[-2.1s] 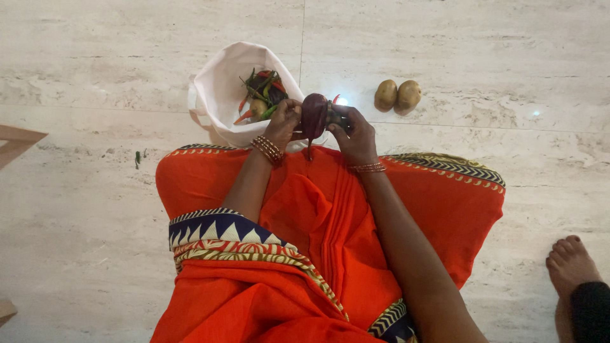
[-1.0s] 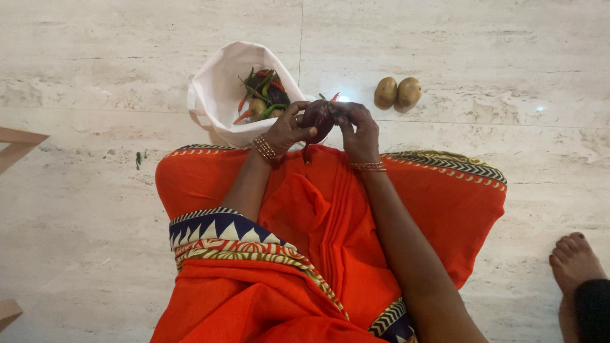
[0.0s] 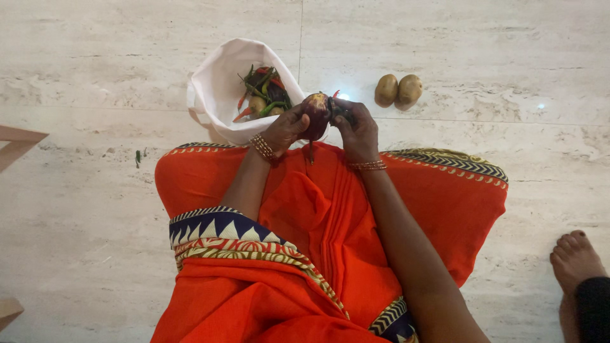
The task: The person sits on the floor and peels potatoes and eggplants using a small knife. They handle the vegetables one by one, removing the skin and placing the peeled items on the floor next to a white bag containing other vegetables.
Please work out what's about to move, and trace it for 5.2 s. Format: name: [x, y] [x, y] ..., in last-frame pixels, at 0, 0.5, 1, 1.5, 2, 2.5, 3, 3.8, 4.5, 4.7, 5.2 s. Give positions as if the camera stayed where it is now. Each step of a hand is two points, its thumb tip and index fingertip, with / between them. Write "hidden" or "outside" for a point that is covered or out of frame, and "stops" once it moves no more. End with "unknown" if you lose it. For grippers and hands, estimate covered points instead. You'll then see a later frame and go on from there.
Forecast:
striped purple eggplant with a long thin stem: [315, 115] [314, 114] [318, 128] [325, 126] [316, 115] [322, 126] [326, 131] [316, 113] [304, 102] [306, 103] [314, 104]
small dark green peeling tool: [339, 111] [329, 111] [336, 114] [342, 116] [337, 111] [338, 115] [338, 118] [336, 113] [319, 115] [320, 115] [338, 109]
left hand: [307, 116]/[323, 101] [307, 112]/[321, 100] [320, 133]/[324, 112] [321, 135]/[328, 112] [316, 119]/[318, 102] [323, 134]/[324, 111] [323, 140]/[326, 116] [316, 117]/[314, 100] [302, 99]/[307, 93] [304, 99]/[307, 92] [313, 104]/[312, 94]
right hand: [337, 118]/[336, 100] [333, 119]/[329, 104] [337, 127]/[322, 115] [345, 118]/[336, 105] [335, 122]/[335, 100] [342, 124]/[328, 111] [345, 118]/[336, 109] [332, 125]/[334, 98] [326, 133]/[318, 114] [327, 131]/[321, 112] [340, 118]/[337, 100]

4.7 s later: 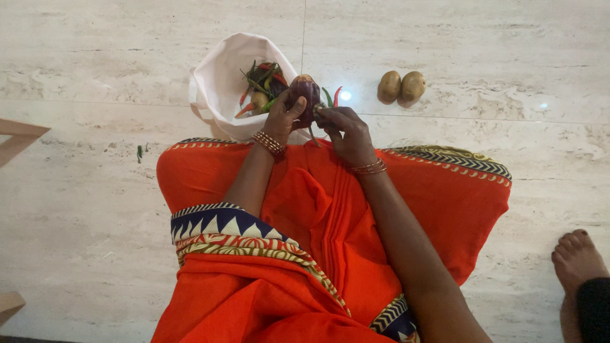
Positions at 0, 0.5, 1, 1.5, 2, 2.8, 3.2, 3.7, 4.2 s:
striped purple eggplant with a long thin stem: [304, 99] [312, 100] [326, 68] [340, 43] [351, 25] [346, 40] stops
small dark green peeling tool: [318, 111] [337, 106] [388, 82] [385, 76] [380, 73] [383, 78] [375, 92] stops
left hand: [303, 96]/[305, 88] [311, 101]/[310, 90] [328, 70]/[320, 60] [350, 45]/[332, 43] [360, 31]/[336, 12] [271, 52]/[267, 51] [287, 93]/[284, 88] [279, 90]/[263, 75] [271, 75]/[263, 75]
right hand: [326, 129]/[319, 108] [339, 115]/[336, 97] [382, 90]/[393, 69] [378, 86]/[390, 66] [374, 83]/[384, 64] [378, 87]/[387, 68] [371, 102]/[379, 81] stops

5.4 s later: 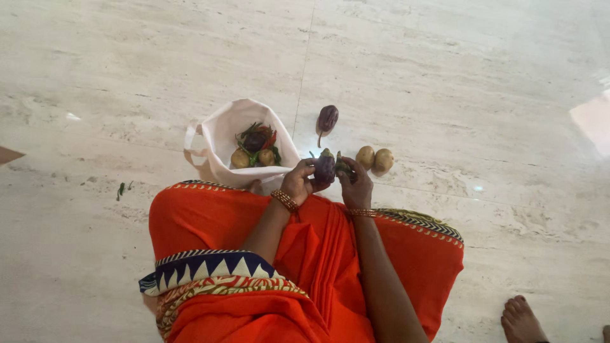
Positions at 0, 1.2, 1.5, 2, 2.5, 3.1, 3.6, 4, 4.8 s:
small dark green peeling tool: [343, 167] [332, 176] [332, 174] [331, 170] [330, 171] [325, 172] [335, 171] [339, 169] [324, 172]
right hand: [340, 172]/[344, 158] [330, 182]/[330, 167] [333, 179]/[332, 165] [334, 177]/[332, 166] [336, 176]/[331, 167] [332, 180]/[328, 175] [338, 177]/[336, 170] [344, 175]/[341, 165] [334, 180]/[326, 170]

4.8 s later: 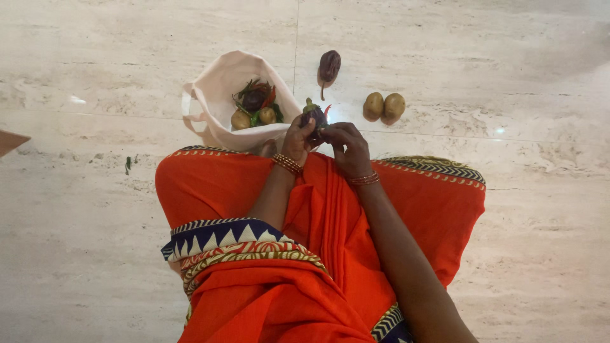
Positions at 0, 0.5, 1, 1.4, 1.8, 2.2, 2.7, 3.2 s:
small dark green peeling tool: [323, 131] [335, 127] [334, 127] [327, 128] [331, 127] [341, 129] [330, 126] [317, 132]
left hand: [312, 118]/[315, 112] [317, 121]/[320, 117] [318, 123]/[324, 120] [307, 117]/[317, 116] [303, 116]/[317, 114] [312, 120]/[325, 120] [307, 120]/[318, 119] [306, 114]/[319, 117]
right hand: [335, 139]/[324, 129] [341, 133]/[335, 123] [342, 132]/[335, 121] [335, 137]/[329, 125] [335, 134]/[332, 125] [345, 133]/[339, 122] [338, 134]/[330, 123] [326, 140]/[318, 133]

